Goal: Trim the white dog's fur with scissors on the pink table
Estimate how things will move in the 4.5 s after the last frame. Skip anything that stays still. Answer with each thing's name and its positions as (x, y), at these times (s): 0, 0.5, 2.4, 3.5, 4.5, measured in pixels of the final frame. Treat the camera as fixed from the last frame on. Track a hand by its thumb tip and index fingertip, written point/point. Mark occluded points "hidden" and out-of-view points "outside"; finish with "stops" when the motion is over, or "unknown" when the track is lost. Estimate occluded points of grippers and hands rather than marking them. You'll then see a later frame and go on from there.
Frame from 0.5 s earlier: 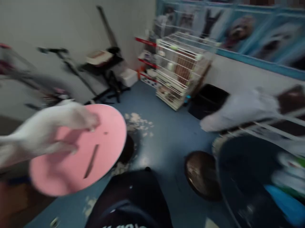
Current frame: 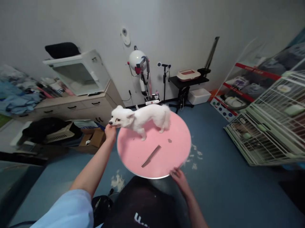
metal grooming scissors: hidden (142, 137) (146, 136) (143, 138) (143, 131)

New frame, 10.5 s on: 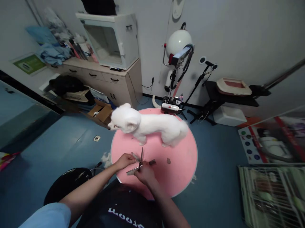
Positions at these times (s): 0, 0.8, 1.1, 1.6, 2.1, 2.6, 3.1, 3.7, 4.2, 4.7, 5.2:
small white dog: (148, 125) (148, 125) (146, 123) (145, 123) (143, 123) stops
metal grooming scissors: (141, 161) (140, 167) (139, 171) (134, 169) (125, 147) (126, 132) (125, 133) (125, 134) (128, 136) (127, 136) (125, 137)
long metal comb: (141, 167) (136, 169) (135, 168) (136, 163) (126, 171) stops
left hand: (136, 159)/(130, 162) (115, 142)/(117, 141) (120, 126)/(120, 127) (121, 123)/(117, 126) (119, 120)/(115, 122) (119, 122)/(117, 124) (119, 122)/(115, 124) stops
right hand: (136, 172)/(139, 166) (147, 163)/(145, 163) (147, 169)/(145, 164) (137, 175)/(139, 172) (117, 143)/(118, 145) (119, 127)/(126, 127) (121, 130)/(126, 129) (121, 133)/(126, 132) (123, 134)/(127, 133) unknown

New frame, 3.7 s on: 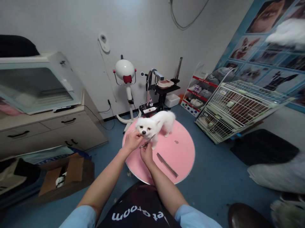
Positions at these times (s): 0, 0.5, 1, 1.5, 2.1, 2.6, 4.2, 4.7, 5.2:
metal grooming scissors: (145, 145) (148, 143) (148, 144) (148, 145) (151, 144) (153, 143) hidden hidden (144, 145)

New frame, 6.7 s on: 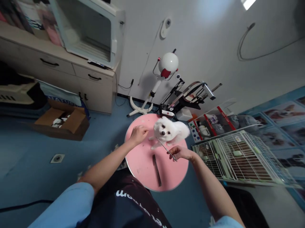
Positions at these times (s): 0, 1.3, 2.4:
metal grooming scissors: (166, 149) (160, 148) (168, 150)
left hand: (146, 131)/(149, 133) (162, 127)/(162, 129) (161, 126)/(162, 129)
right hand: (173, 158)/(168, 155) (162, 159)/(159, 153) (174, 160)/(169, 155)

